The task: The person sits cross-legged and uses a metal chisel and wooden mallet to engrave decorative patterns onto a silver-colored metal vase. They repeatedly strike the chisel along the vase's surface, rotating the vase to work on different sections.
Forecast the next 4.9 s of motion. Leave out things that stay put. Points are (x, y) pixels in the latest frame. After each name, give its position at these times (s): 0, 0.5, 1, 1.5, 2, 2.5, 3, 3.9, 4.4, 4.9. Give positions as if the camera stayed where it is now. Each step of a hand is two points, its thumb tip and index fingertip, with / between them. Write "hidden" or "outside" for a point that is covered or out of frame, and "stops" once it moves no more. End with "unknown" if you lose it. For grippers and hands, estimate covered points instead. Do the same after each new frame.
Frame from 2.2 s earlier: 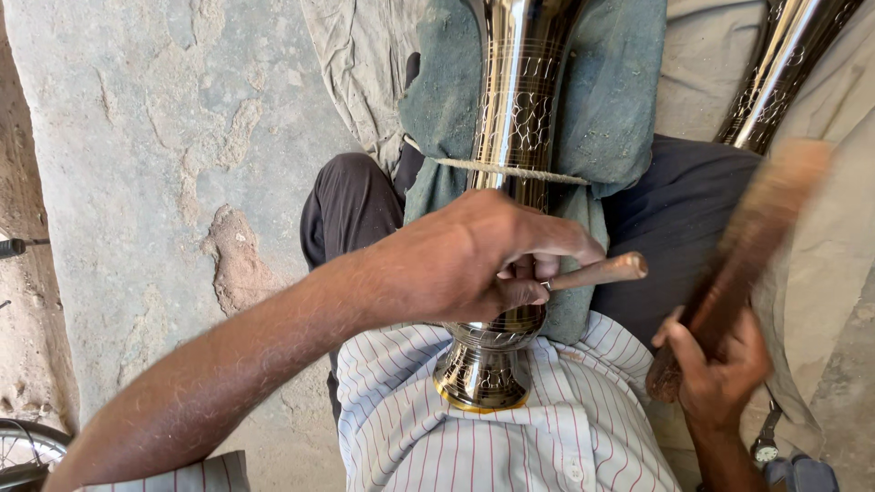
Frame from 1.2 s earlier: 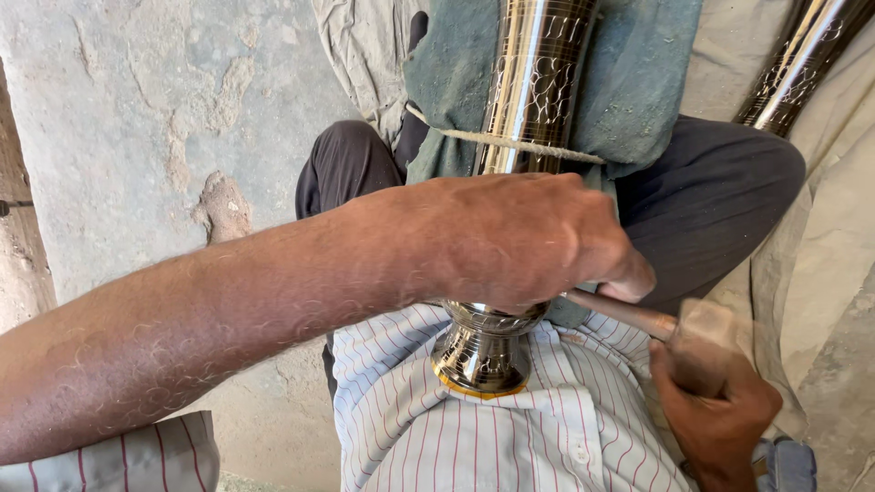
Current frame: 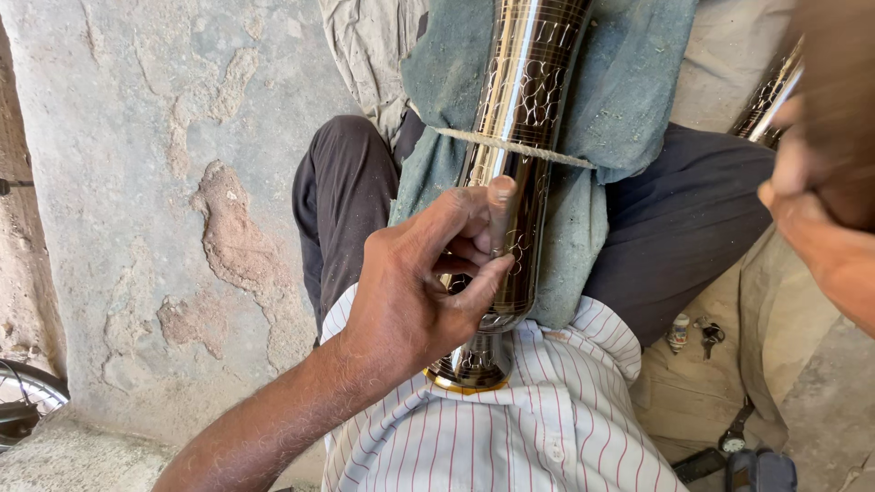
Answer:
small metal chisel: (502, 216) (569, 230) (596, 280) (603, 278) (614, 309) (615, 289) (592, 254) (480, 238) (511, 224) (562, 223)
wooden stick mallet: (837, 123) (849, 251) (777, 333) (710, 323) (680, 343) (761, 357) (791, 298) (830, 135) (634, 155) (762, 180)
left hand: (507, 270)/(506, 183) (518, 272)/(549, 223) (549, 268)/(605, 249) (549, 278)/(608, 266) (593, 284)/(628, 296) (573, 265)/(626, 265) (537, 259)/(590, 226) (508, 266)/(491, 232) (517, 269)/(505, 220) (527, 267)/(550, 220)
right hand: (782, 179)/(799, 166) (767, 286)/(778, 257) (670, 342)/(700, 321) (648, 346)/(675, 332) (657, 341)/(683, 342) (702, 326)/(746, 322) (696, 308)/(732, 292) (792, 258)/(801, 246) (752, 189)/(725, 123) (757, 243)/(769, 225)

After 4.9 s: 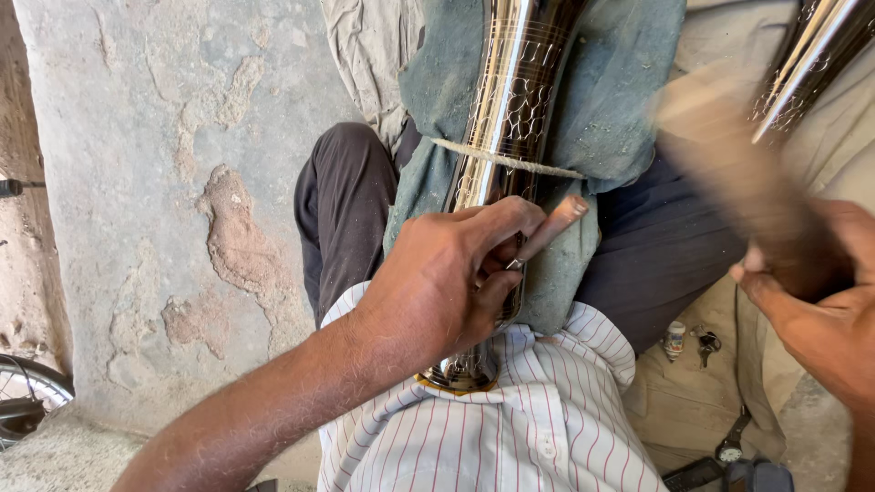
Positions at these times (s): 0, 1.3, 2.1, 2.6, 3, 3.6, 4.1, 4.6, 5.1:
engraved silver metal vase: (503, 161) (503, 161) (504, 188) (497, 168) stops
small metal chisel: (548, 232) (389, 187) (381, 174) (504, 241) (565, 272) (560, 279) (521, 228) (432, 221) (459, 217)
wooden stick mallet: (749, 191) hidden hidden hidden (782, 324) (761, 332) (868, 330) outside (673, 132)
left hand: (515, 274)/(537, 230) (423, 211)/(402, 182) (422, 184)/(407, 166) (488, 277)/(510, 232) (515, 258)/(581, 248) (505, 251)/(568, 258) (480, 258)/(510, 222) (465, 257)/(432, 234) (474, 269)/(457, 218)
right hand: (744, 253)/(755, 235) (577, 292)/(582, 266) (519, 236)/(547, 180) (578, 325)/(603, 261) (649, 360)/(695, 317) (670, 361)/(700, 358) (755, 295)/(787, 274) (847, 197)/(868, 185) (781, 117)/(778, 105)

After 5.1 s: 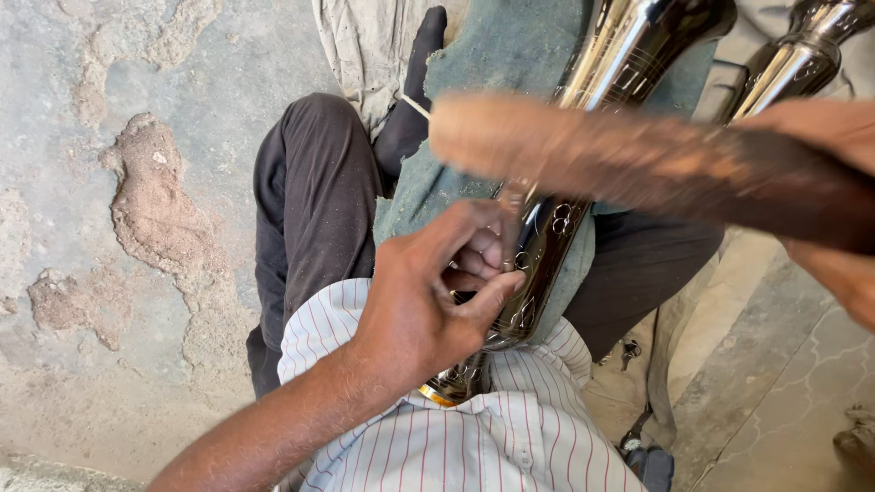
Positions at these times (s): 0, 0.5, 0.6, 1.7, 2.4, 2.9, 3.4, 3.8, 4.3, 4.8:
small metal chisel: (510, 230) (578, 248) (585, 256) (613, 269) (582, 233) (538, 229) (464, 221) (468, 239) (458, 243) (507, 238)
wooden stick mallet: (656, 167) (803, 346) (821, 269) (757, 306) (809, 288) (814, 306) (818, 322) (821, 334) (645, 97) (626, 166)
left hand: (517, 285)/(512, 232) (534, 293)/(579, 236) (540, 298)/(592, 237) (557, 282)/(621, 253) (533, 276)/(579, 226) (522, 282)/(536, 219) (493, 274)/(473, 208) (507, 274)/(479, 242) (501, 270)/(468, 238) (522, 279)/(502, 242)
right hand: (753, 171)/(744, 159) (778, 284)/(792, 299) (743, 315)/(768, 315) (672, 336)/(703, 330) (767, 256)/(803, 229) unknown

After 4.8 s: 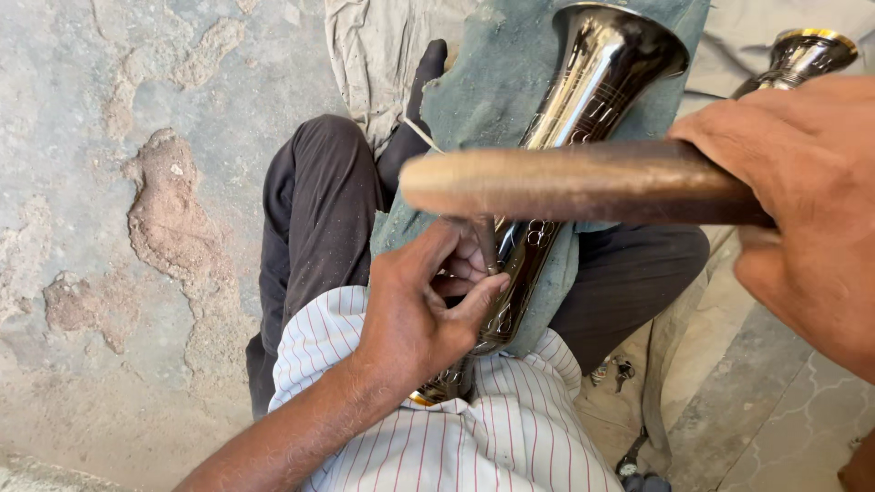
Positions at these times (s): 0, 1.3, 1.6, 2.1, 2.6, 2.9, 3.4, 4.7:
small metal chisel: (488, 246) (575, 295) (584, 258) (493, 299) (495, 285) (474, 251) (488, 234) (482, 220)
wooden stick mallet: (595, 184) (755, 353) (732, 371) (629, 306) (629, 312) (633, 317) stops
left hand: (502, 284)/(483, 250) (521, 292)/(571, 279) (513, 290)/(565, 259) (498, 330)/(507, 280) (512, 312)/(507, 279) (494, 283)/(491, 246) (503, 273)/(502, 218) (504, 269)/(495, 235)
right hand: (728, 204)/(678, 133) (669, 346)/(690, 343) (639, 362)/(678, 356) (566, 323)/(594, 302) (568, 336)/(596, 313) (571, 344)/(600, 322) stops

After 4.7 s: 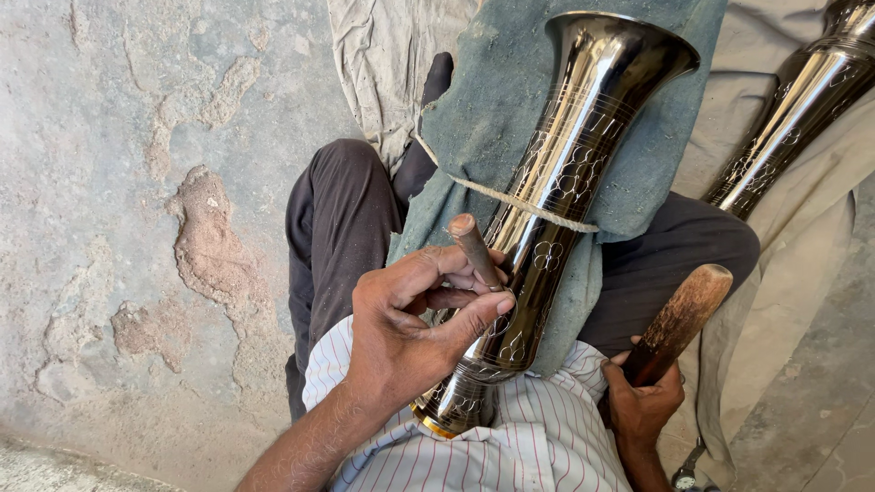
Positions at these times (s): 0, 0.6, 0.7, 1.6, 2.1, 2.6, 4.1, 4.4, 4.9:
small metal chisel: (479, 254) (482, 254) (485, 258) (595, 275) (602, 286) (591, 281) (477, 253) (482, 255) (546, 249)
wooden stick mallet: (677, 325) (677, 326) (677, 325) (770, 343) (763, 330) (829, 337) (724, 97) (751, 107) (836, 127)
left hand: (504, 305)/(493, 269) (507, 303)/(499, 265) (507, 300)/(506, 262) (549, 309)/(583, 259) (551, 310)/(602, 270) (544, 302)/(587, 268) (509, 287)/(479, 263) (512, 290)/(488, 255) (536, 301)/(546, 236)
right hand: (607, 362)/(634, 338) (608, 362)/(633, 339) (608, 361)/(633, 338) (667, 389)/(717, 336) (670, 372)/(699, 335) (740, 355)/(761, 332) (733, 152)/(746, 173) (727, 148)/(722, 169) (748, 194)/(749, 200)

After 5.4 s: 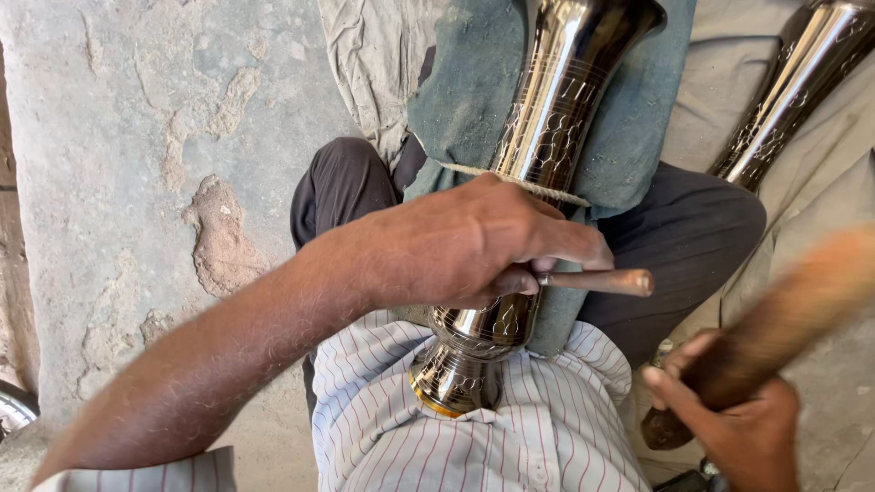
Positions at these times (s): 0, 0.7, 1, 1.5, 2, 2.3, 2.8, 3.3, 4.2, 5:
engraved silver metal vase: (529, 184) (529, 184) (529, 184) (529, 184) (529, 184) (529, 184) (529, 184) (529, 184) (529, 184) (521, 218)
small metal chisel: (595, 282) (598, 292) (587, 284) (550, 282) (574, 294) (586, 306) (578, 322) (572, 264) (558, 375) (406, 192)
wooden stick mallet: (766, 339) (781, 362) (697, 332) (677, 297) (742, 389) (775, 402) (757, 399) (818, 411) (731, 456) hidden
left hand: (549, 286)/(597, 265) (552, 276)/(628, 267) (530, 269)/(615, 258) (522, 310)/(572, 263) (524, 306)/(574, 284) (544, 298)/(606, 289) (555, 285)/(607, 304) (526, 286)/(577, 247) (532, 321)/(574, 336) (434, 215)/(420, 178)
right hand: (659, 373)/(689, 345) (679, 372)/(701, 367) (674, 371)/(701, 365) (622, 332)/(624, 297) (660, 383)/(702, 347) (658, 395)/(694, 376) (680, 396)/(706, 403) (754, 418)/(738, 384) (692, 386)/(728, 394) (533, 369)/(543, 299)

